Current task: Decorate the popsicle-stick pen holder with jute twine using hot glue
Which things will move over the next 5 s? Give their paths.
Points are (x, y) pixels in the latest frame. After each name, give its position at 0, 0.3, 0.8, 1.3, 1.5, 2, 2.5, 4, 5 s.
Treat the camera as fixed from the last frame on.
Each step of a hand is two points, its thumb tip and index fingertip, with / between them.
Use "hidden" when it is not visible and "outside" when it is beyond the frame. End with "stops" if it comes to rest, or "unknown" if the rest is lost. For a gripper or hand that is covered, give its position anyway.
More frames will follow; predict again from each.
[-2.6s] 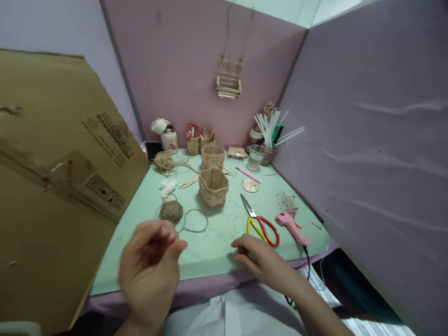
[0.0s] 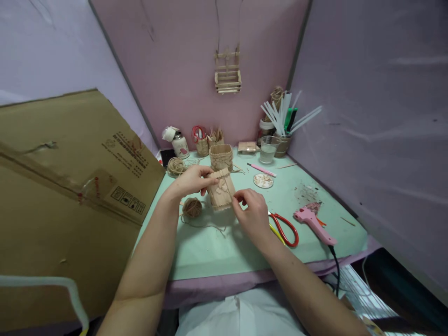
popsicle-stick pen holder: (221, 189) (221, 190) (223, 191) (223, 189) (223, 189) (222, 186) (209, 175) (221, 183) (219, 182)
left hand: (220, 181)/(214, 184) (219, 183)/(214, 185) (224, 190)/(219, 177) (227, 192)/(216, 170) (228, 192)/(210, 167) (226, 186)/(203, 170) (212, 176)/(192, 164) (222, 183)/(204, 168) (223, 184)/(202, 168)
right hand: (235, 198)/(234, 202) (230, 199)/(229, 203) (229, 197)/(230, 202) (230, 196)/(231, 202) (229, 197)/(230, 203) (230, 202)/(233, 196) (217, 211)/(219, 205) (230, 181)/(233, 182) (228, 189)/(230, 188)

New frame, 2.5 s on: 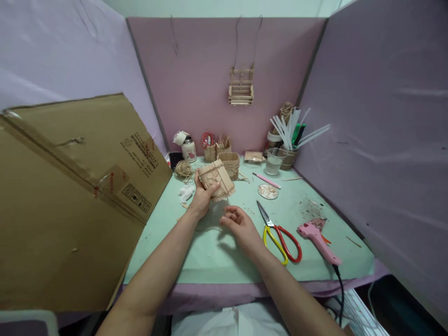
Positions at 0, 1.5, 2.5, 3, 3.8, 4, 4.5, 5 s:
popsicle-stick pen holder: (216, 180) (227, 189) stops
left hand: (220, 182)/(201, 168) (229, 189)/(212, 173) (230, 191)/(210, 173) (232, 195)/(212, 173) (233, 203)/(212, 172) (232, 200)/(212, 172) (227, 200)/(212, 173) (227, 199)/(212, 173)
right hand: (223, 216)/(225, 211) (237, 188)/(240, 190) (235, 195)/(237, 195) (234, 199)/(236, 200) (232, 199)/(236, 200) (232, 199)/(236, 200) (232, 198)/(236, 198) (234, 200)/(234, 202)

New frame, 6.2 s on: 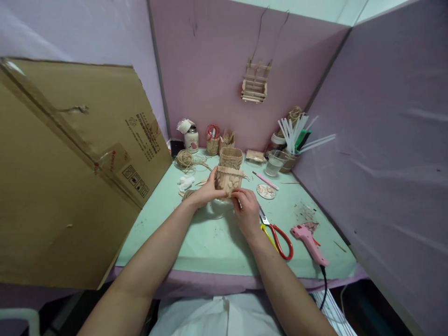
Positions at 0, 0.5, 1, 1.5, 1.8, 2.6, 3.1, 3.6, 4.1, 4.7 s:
left hand: (228, 192)/(216, 166) (231, 191)/(216, 166) (231, 191)/(216, 165) (226, 190)/(213, 165) (227, 189)/(214, 164) (229, 183)/(216, 165) (231, 182)/(216, 166) (230, 182)/(215, 166) (230, 182)/(216, 166) (230, 187)/(216, 164)

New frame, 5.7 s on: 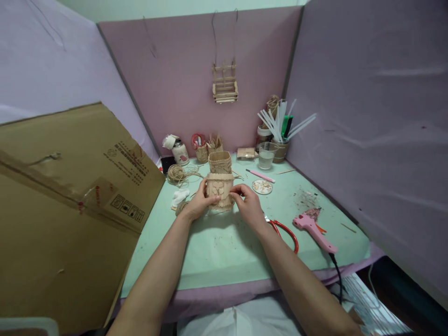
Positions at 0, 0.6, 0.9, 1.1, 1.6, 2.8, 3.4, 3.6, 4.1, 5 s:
popsicle-stick pen holder: (220, 192) (221, 195) (224, 194) (226, 192) (231, 193) stops
left hand: (221, 197)/(212, 176) (220, 202)/(215, 176) (220, 202)/(220, 178) (219, 201)/(222, 180) (221, 204)/(225, 187) (208, 191)/(209, 195) (226, 208)/(213, 177) (230, 214)/(215, 179) (223, 211)/(211, 179) (246, 202)/(247, 194)
right hand: (232, 193)/(231, 194) (230, 193)/(238, 180) (230, 195)/(237, 178) (229, 196)/(242, 178) (229, 203)/(245, 178) (238, 220)/(234, 224) (290, 185)/(288, 189) (287, 174)/(282, 175) (263, 182)/(261, 182) (267, 179)/(266, 181)

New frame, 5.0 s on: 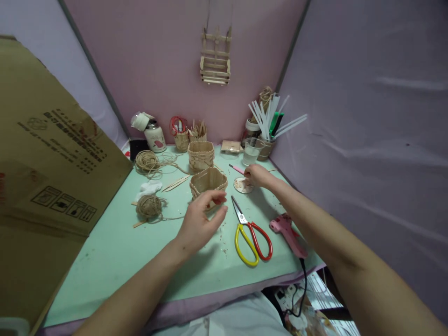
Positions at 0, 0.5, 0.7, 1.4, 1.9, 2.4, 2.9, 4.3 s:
tiny wooden decoration piece: hidden hidden hidden (235, 204) hidden hidden hidden (211, 229)
left hand: (225, 207)/(226, 198) (242, 223)/(249, 224) (241, 223)/(247, 224) (241, 203)/(235, 205) (240, 204)/(237, 204) (239, 206)/(236, 207) (240, 208)/(236, 207) (214, 230)/(211, 227)
right hand: (248, 178)/(247, 180) (245, 180)/(246, 181) (245, 179)/(245, 180) (238, 204)/(239, 208) (251, 184)/(248, 185) (242, 183)/(243, 184) (243, 185)/(243, 184) (214, 228)/(213, 227)

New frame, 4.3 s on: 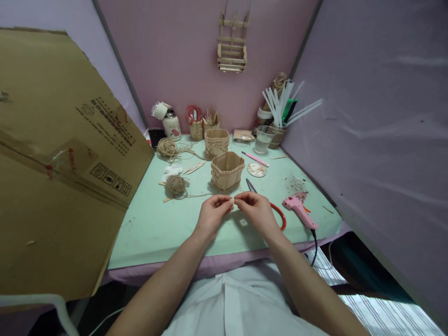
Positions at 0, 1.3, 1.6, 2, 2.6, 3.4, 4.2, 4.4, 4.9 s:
pink hot glue gun: (298, 210) (296, 204) (292, 195) (255, 215) (251, 216) stops
tiny wooden decoration piece: (233, 201) hidden hidden (217, 202) stops
left hand: (237, 199)/(232, 199) (215, 197)/(212, 198) (216, 198)/(214, 200) stops
right hand: (235, 199)/(234, 200) (292, 206)/(301, 210) (289, 203)/(283, 202) (256, 221)/(244, 222) (254, 223)/(245, 228) stops

